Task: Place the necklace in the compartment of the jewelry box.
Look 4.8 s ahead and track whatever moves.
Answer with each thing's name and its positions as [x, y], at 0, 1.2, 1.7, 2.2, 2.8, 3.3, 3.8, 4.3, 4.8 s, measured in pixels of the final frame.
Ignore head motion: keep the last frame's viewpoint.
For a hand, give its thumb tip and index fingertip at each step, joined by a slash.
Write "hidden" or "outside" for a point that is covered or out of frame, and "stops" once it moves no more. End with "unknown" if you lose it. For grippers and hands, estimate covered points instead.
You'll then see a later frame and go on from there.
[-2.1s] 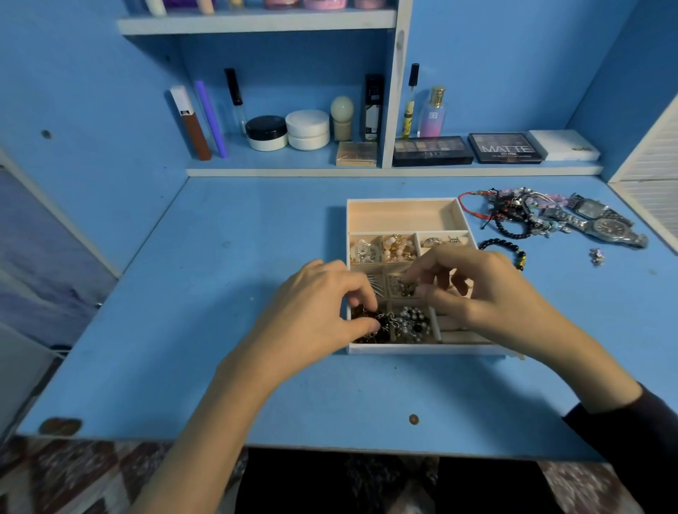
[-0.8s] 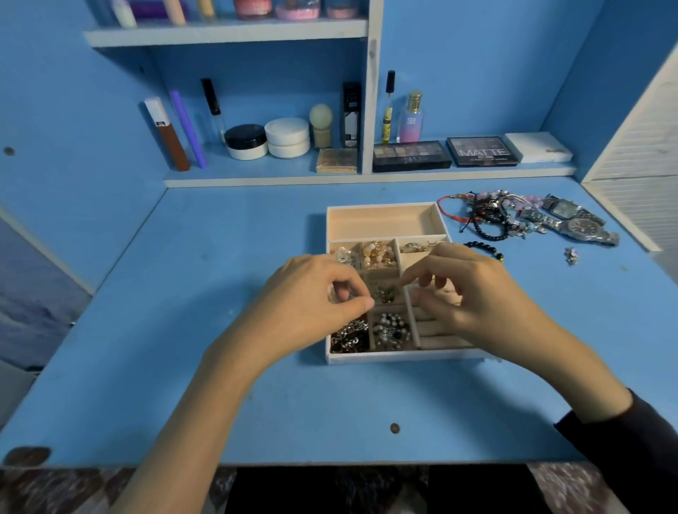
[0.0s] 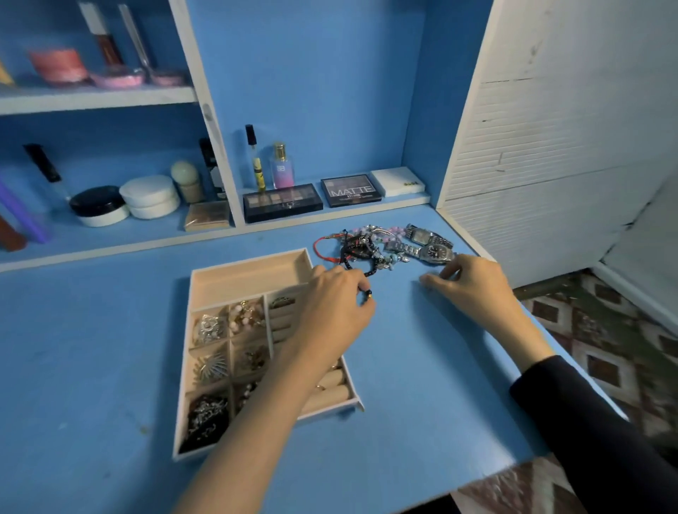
black bead bracelet with gold charm: [366, 293] [363, 284] [273, 286] [200, 321] [194, 359] [215, 354] [211, 359] [202, 366] [207, 369]
small silver brooch: hidden [402, 261] [321, 246] [233, 281] [212, 294] [218, 295] [233, 332] [249, 356] hidden
left hand: [373, 290]/[369, 278] [361, 260]/[362, 260] [276, 254]/[280, 250] [203, 289]/[206, 285] [197, 346]/[201, 342] [217, 354]/[224, 351] [213, 356]/[213, 356] [196, 373]/[209, 354] [206, 362]/[212, 353]
right hand: [423, 275]/[444, 280] [413, 259]/[406, 263] [340, 238]/[331, 245] [261, 281]/[257, 282] [235, 292]/[229, 298] [238, 294]/[233, 299] [244, 321]/[241, 328] [260, 349]/[250, 344] [225, 354]/[223, 347]

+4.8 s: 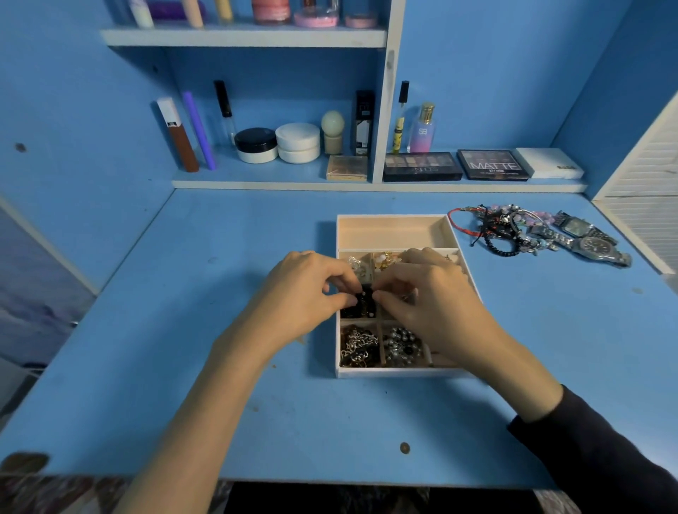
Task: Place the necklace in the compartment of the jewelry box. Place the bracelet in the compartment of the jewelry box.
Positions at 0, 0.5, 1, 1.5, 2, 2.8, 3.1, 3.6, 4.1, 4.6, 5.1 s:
thick black braided bracelet: [502, 241] [502, 241] [502, 241] [505, 238] [544, 205] [574, 192] [580, 189] [522, 188] [427, 183] [397, 209] [366, 233]
thin black cord bracelet: [496, 226] [496, 226] [496, 226] [496, 226] [496, 226] [510, 224] [517, 198] [415, 196] [378, 232] [366, 239] [366, 239]
left hand: [359, 297]/[366, 291] [339, 261]/[355, 260] [385, 241]/[399, 243] [485, 224]/[496, 230] [488, 230]/[498, 236] [496, 218]/[502, 223] [513, 190]/[513, 187] [400, 183]/[402, 174] [364, 213]/[369, 209] [340, 202]/[351, 196] [324, 199]/[336, 190]
right hand: [375, 295]/[372, 288] [358, 302]/[353, 285] [393, 282]/[381, 276] [506, 249]/[505, 243] [555, 213]/[557, 215] [586, 206]/[585, 204] [593, 205]/[591, 203] [540, 200]/[537, 202] [448, 186]/[444, 189] [412, 195]/[408, 201] [386, 224]/[380, 224]

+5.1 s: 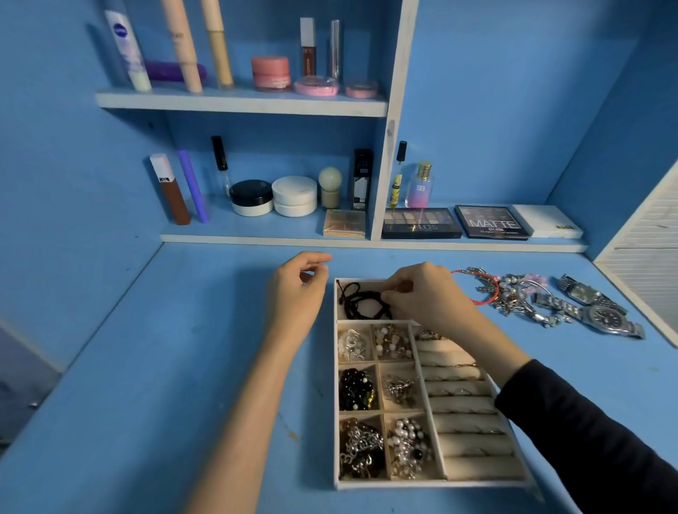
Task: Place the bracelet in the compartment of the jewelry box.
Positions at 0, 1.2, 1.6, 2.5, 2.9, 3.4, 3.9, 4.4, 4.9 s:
red string bracelet: [478, 286] [471, 287] [541, 269] [616, 280] [615, 281] [581, 288] [522, 273] [469, 256] [427, 250]
silver bangle with blue charms: [532, 299] hidden hidden hidden [552, 294] [536, 276] [411, 268] [369, 293] [367, 299]
left hand: [322, 263]/[335, 254] [403, 271]/[415, 263] [467, 279]/[478, 274] [550, 297]/[554, 294] [560, 270]/[557, 275] [553, 234]/[553, 237] [401, 242]/[412, 242] [363, 270]/[366, 269] [357, 273]/[362, 270]
right hand: [387, 290]/[381, 289] [485, 295]/[483, 294] [569, 262]/[567, 267] [633, 281]/[635, 282] [630, 282]/[632, 284] [591, 286]/[587, 289] [537, 269]/[536, 272] [487, 246]/[481, 254] [447, 238]/[442, 243]

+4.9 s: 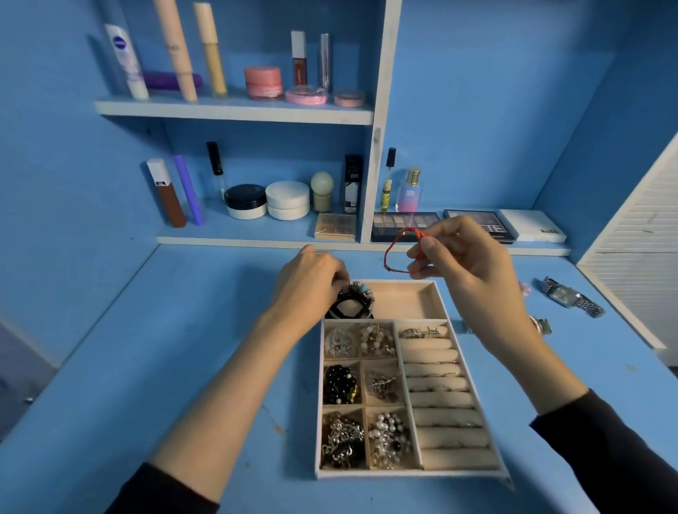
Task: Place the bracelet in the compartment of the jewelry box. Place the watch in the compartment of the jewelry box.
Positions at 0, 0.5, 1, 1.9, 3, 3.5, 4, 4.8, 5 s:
red string bracelet: [405, 250] [408, 253] [415, 250] [350, 269] [356, 292] [340, 302] stops
pink bead bracelet: hidden hidden hidden [502, 289] [502, 289] [507, 293] [511, 296] [543, 268] [570, 252]
left hand: [344, 274]/[350, 272] [348, 273]/[353, 261] [354, 299]/[370, 294] [317, 284]/[336, 270] [327, 284]/[335, 271] [420, 284]/[429, 274] [492, 300]/[499, 294] [501, 285]/[510, 268] [499, 276]/[505, 253]
right hand: [426, 239]/[421, 245] [427, 242]/[424, 248] [437, 240]/[434, 245] [366, 256]/[363, 263] [365, 292]/[354, 287] [484, 290]/[474, 289] [499, 308]/[485, 289] [546, 244]/[539, 242] [559, 230]/[555, 229]

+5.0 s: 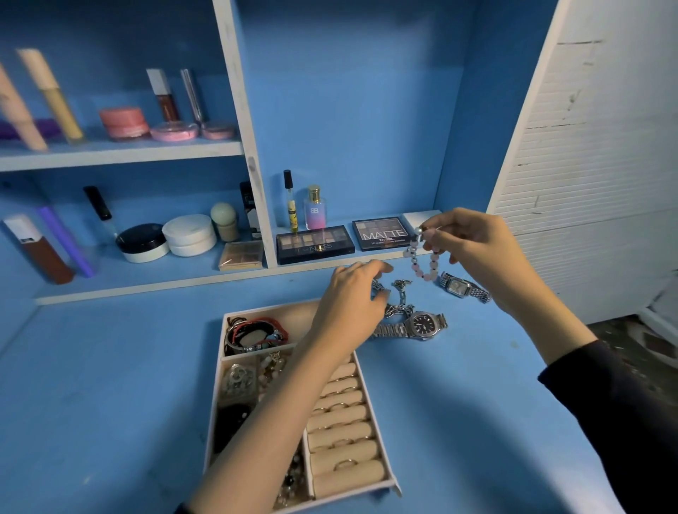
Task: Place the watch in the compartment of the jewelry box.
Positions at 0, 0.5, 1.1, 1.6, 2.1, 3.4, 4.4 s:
pink bead bracelet: [424, 255] [430, 266] [398, 269] [246, 323] [254, 332] stops
silver link chain necklace: [394, 300] [398, 301] [345, 232] [304, 214] [308, 242] [332, 198] [287, 254]
left hand: [387, 282]/[392, 259] [395, 306]/[382, 299] [318, 168]/[318, 170] [282, 179]/[279, 179] [285, 187]/[280, 189] [296, 226]/[299, 234] [275, 325]/[280, 330]
right hand: [425, 233]/[421, 232] [429, 242]/[428, 242] [401, 245]/[398, 244] [260, 290]/[256, 292] [274, 305]/[271, 305] [341, 111]/[337, 122] [264, 160]/[261, 170]

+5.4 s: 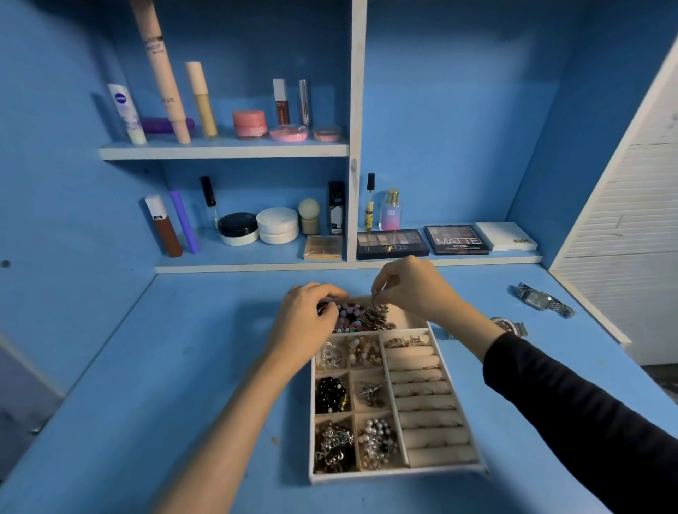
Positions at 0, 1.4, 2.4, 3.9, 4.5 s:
silver watch with round dial: [504, 326] [503, 312] [388, 276] [409, 299] [406, 309]
left hand: [330, 299]/[349, 290] [481, 334]/[475, 285] [366, 266]/[370, 235] [400, 277]/[397, 267] [402, 296]/[405, 270]
right hand: [375, 298]/[371, 296] [490, 333]/[484, 308] [396, 282]/[381, 287] [411, 276]/[415, 289] [409, 279]/[399, 261]

